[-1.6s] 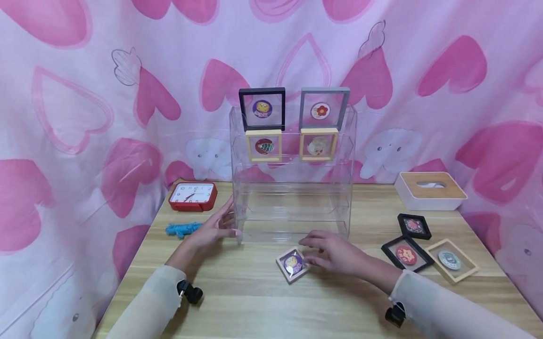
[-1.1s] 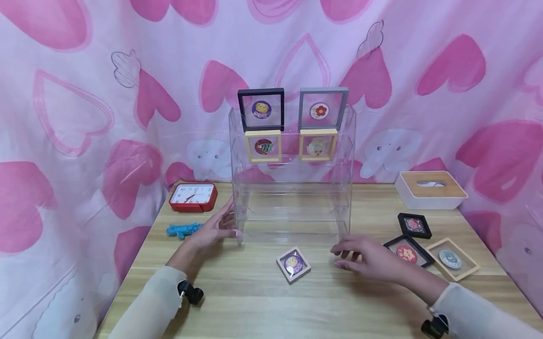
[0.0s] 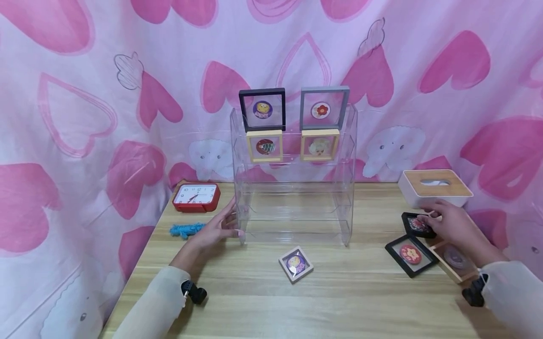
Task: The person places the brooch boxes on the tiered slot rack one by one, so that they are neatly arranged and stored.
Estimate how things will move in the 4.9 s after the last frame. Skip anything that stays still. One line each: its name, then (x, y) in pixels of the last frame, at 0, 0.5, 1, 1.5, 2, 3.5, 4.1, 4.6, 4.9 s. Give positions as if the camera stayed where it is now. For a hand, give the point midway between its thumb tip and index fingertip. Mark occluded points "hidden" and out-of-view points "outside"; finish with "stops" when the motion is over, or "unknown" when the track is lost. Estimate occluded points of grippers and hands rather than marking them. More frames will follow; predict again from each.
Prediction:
small black brooch box: (418, 224) (417, 223) (418, 223) (416, 218) (413, 206) (310, 172) (280, 174) (271, 179) (267, 179)
right hand: (425, 213) (426, 217) (428, 216) (429, 209) (427, 199) (321, 168) (286, 170) (275, 175) (271, 175)

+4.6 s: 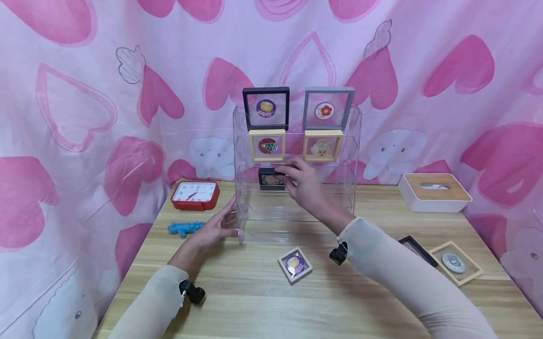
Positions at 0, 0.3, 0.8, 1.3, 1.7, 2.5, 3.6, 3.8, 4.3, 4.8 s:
small white box with purple brooch: (294, 265) (294, 265) (294, 265) (294, 265) (294, 265) (295, 266) (300, 257) (305, 243) (321, 188) (324, 166)
right hand: (277, 174) (273, 175) (279, 176) (294, 204) (295, 238) (296, 257) (303, 246) (309, 234) (333, 184) (334, 165)

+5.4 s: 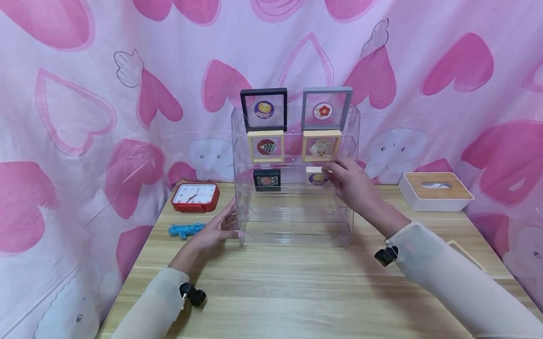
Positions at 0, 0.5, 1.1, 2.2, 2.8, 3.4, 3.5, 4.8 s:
black box with red star brooch: (412, 258) (412, 258) (412, 258) (412, 258) (413, 258) (411, 252) (411, 252) (363, 209)
right hand: (326, 173) (324, 173) (327, 173) (398, 213) (409, 244) (412, 237) (412, 236) (376, 198)

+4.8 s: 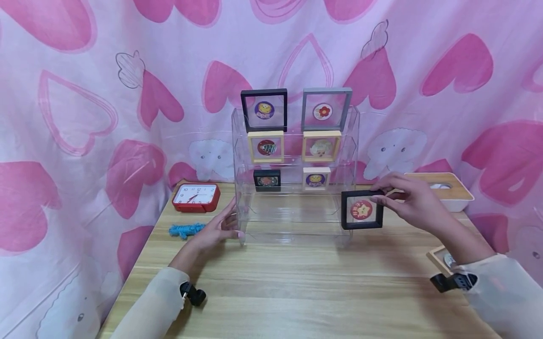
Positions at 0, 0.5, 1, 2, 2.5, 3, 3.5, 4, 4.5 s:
black box with red star brooch: (362, 209) (323, 200) (289, 200) (269, 205) stops
right hand: (375, 198) (338, 191) (297, 196) (279, 201) (290, 197) (357, 193) (427, 229) (456, 253) (458, 247)

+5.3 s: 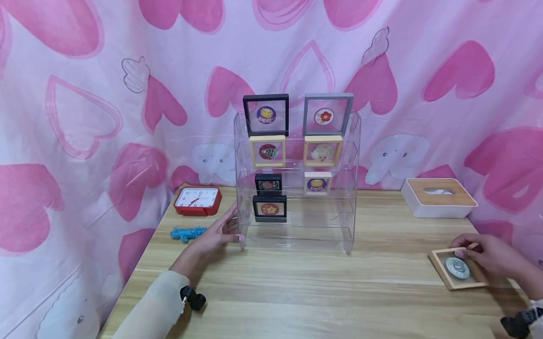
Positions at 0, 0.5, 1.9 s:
tan box with pale blue brooch: (457, 267) (449, 249) (334, 197)
right hand: (461, 251) (459, 235) (355, 193)

